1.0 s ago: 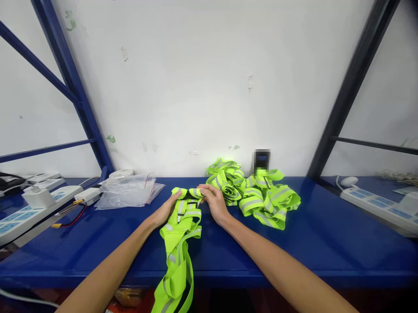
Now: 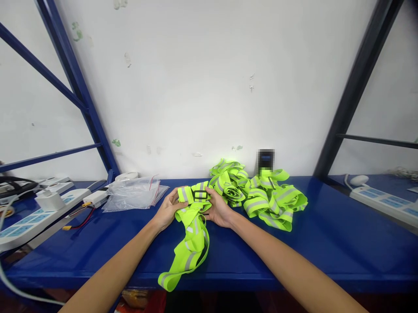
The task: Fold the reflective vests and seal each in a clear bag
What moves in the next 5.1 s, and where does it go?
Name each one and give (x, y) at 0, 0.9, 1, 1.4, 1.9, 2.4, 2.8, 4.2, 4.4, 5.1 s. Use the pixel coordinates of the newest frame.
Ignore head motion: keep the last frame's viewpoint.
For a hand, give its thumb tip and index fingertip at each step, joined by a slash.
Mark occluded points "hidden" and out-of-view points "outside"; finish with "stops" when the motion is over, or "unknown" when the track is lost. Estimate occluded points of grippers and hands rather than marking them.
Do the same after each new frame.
neon reflective strap vest: (191, 219) (188, 211) (188, 211) (187, 210) (184, 207) (190, 203) (192, 197) (197, 196) (200, 194) (197, 197)
clear zip bag: (138, 189) (138, 189) (138, 189) (138, 189) (138, 189) (138, 189) (138, 189) (138, 189) (138, 189) (163, 185)
left hand: (189, 203)/(187, 188) (182, 194)/(181, 182) (183, 193)/(184, 184) (184, 191)/(197, 191) (187, 195)/(192, 192) (189, 211)/(189, 185) (188, 204)/(185, 183) (191, 195)/(193, 196) (186, 196)/(186, 190) (171, 192)/(172, 181)
right hand: (206, 187)/(195, 197) (197, 203)/(199, 192) (197, 204)/(198, 189) (198, 203)/(192, 188) (201, 209)/(192, 185) (199, 205)/(198, 194) (197, 201)/(202, 186) (197, 196)/(206, 186) (202, 190)/(209, 185) (202, 191)/(207, 187)

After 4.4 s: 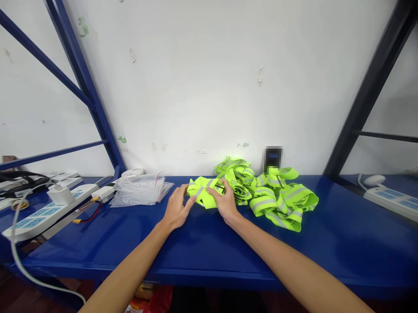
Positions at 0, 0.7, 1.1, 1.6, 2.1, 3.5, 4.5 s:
neon reflective strap vest: (205, 191) (203, 195) (205, 193) (201, 197) (201, 197) (203, 201) (175, 201)
clear zip bag: (143, 186) (169, 182) (176, 187) (177, 190) (175, 192) (178, 197) (178, 203)
left hand: (191, 193)/(192, 187) (177, 189)/(177, 178) (190, 204)/(192, 185) (192, 207)/(188, 180) (194, 210)/(191, 184) (206, 219)/(204, 189) (207, 208)/(210, 198)
right hand: (207, 188)/(215, 182) (207, 188)/(213, 185) (210, 187)/(215, 185) (201, 197)/(208, 186) (202, 196)/(210, 186) (200, 198)/(208, 189) (197, 213)/(193, 214)

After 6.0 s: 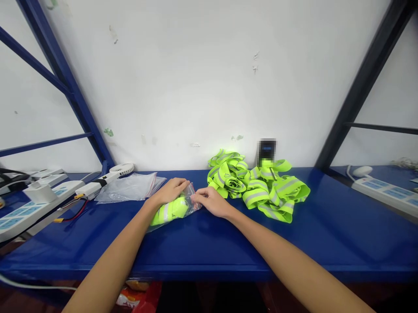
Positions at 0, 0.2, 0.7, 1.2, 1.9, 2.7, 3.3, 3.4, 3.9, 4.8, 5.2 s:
left hand: (191, 182)/(186, 192) (185, 179)/(181, 188) (183, 178)/(182, 184) (184, 178)/(183, 181) (187, 179)/(186, 184) (189, 184)/(186, 188) (190, 185)/(189, 190) (190, 186)/(189, 191) (191, 186)/(191, 191) (190, 183)/(186, 191) (191, 186)/(191, 191)
right hand: (193, 196)/(196, 206) (191, 199)/(195, 203) (192, 197)/(194, 199) (195, 199)/(196, 195) (194, 198)/(193, 196) stops

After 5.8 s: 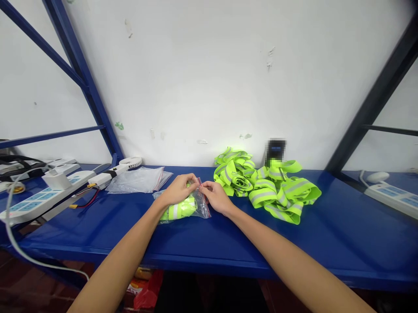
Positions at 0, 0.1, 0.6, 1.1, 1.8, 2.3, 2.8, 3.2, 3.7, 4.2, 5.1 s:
neon reflective strap vest: (178, 209) (178, 208) (178, 207) (176, 204) (176, 204) (177, 205) (179, 205) (169, 163) (158, 164) stops
clear zip bag: (183, 206) (183, 206) (183, 205) (179, 201) (179, 201) (180, 201) (181, 201) (169, 160) (160, 165) stops
neon reflective strap vest: (238, 179) (238, 179) (238, 179) (238, 179) (238, 179) (238, 179) (238, 179) (238, 179) (238, 179) (233, 182) (196, 189)
stack of clear zip bags: (137, 181) (137, 181) (137, 181) (137, 181) (137, 181) (137, 181) (137, 181) (129, 181) (127, 194) (132, 192) (132, 192)
left hand: (199, 183)/(199, 187) (199, 181)/(198, 188) (198, 177)/(195, 185) (189, 171)/(188, 179) (190, 172)/(188, 179) (191, 173)/(191, 180) (188, 168)/(191, 172) (161, 178)/(161, 172) (167, 190)/(163, 182) (176, 181)/(180, 171) (185, 173)/(195, 170)
right hand: (199, 188)/(199, 192) (200, 188)/(199, 192) (200, 194)/(200, 196) (200, 195)/(201, 200) (198, 194)/(200, 197) (198, 188)/(198, 193) (198, 185)/(200, 195) (180, 148)/(181, 157) (171, 158)/(174, 155) (220, 177)/(227, 175) (212, 189)/(207, 182)

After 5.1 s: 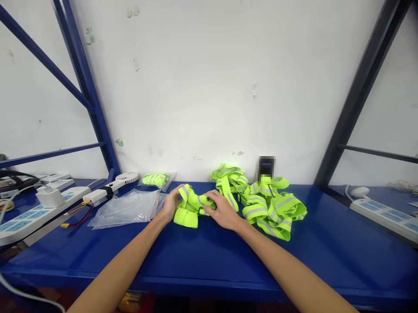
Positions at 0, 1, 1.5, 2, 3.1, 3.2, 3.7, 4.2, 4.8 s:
neon reflective strap vest: (191, 205) (191, 217) (197, 223) (196, 233) (202, 239) (202, 240) (202, 232) (201, 230) (190, 229)
left hand: (182, 189)/(191, 186) (193, 195)/(198, 195) (196, 197)/(195, 187) (194, 193)/(199, 201) (197, 202)/(192, 207) (197, 202)/(193, 207) (188, 188)/(201, 190) (187, 186)/(201, 192) (182, 186)/(191, 185)
right hand: (206, 206)/(202, 199) (209, 196)/(209, 199) (215, 191)/(214, 195) (211, 196)/(209, 190) (215, 196)/(211, 191) (220, 192)/(212, 192) (212, 202)/(212, 192) (211, 196)/(208, 196) (197, 218)/(195, 201)

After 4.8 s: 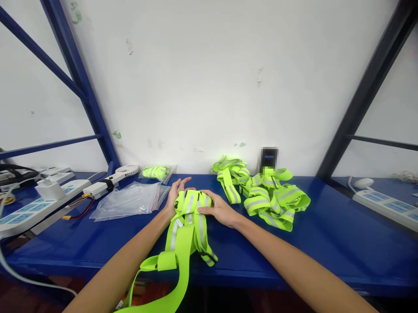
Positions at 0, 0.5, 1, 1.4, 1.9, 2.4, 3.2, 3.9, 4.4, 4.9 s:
neon reflective strap vest: (191, 221) (200, 202) (197, 208) (198, 208) (197, 209) (199, 202) (202, 198) (200, 199) stops
left hand: (182, 178)/(191, 178) (190, 181)/(201, 180) (194, 184)/(200, 186) (194, 183)/(205, 187) (199, 192)/(207, 193) (199, 199)/(195, 178) (191, 188)/(196, 174) (195, 184)/(207, 194) (193, 197)/(199, 184) (194, 192)/(190, 188)
right hand: (198, 210)/(196, 193) (211, 189)/(216, 177) (206, 196)/(205, 185) (210, 195)/(205, 179) (211, 191)/(204, 189) (209, 196)/(207, 184) (207, 195)/(207, 187) (217, 200)/(202, 186) (212, 186)/(206, 182) (207, 189)/(198, 189)

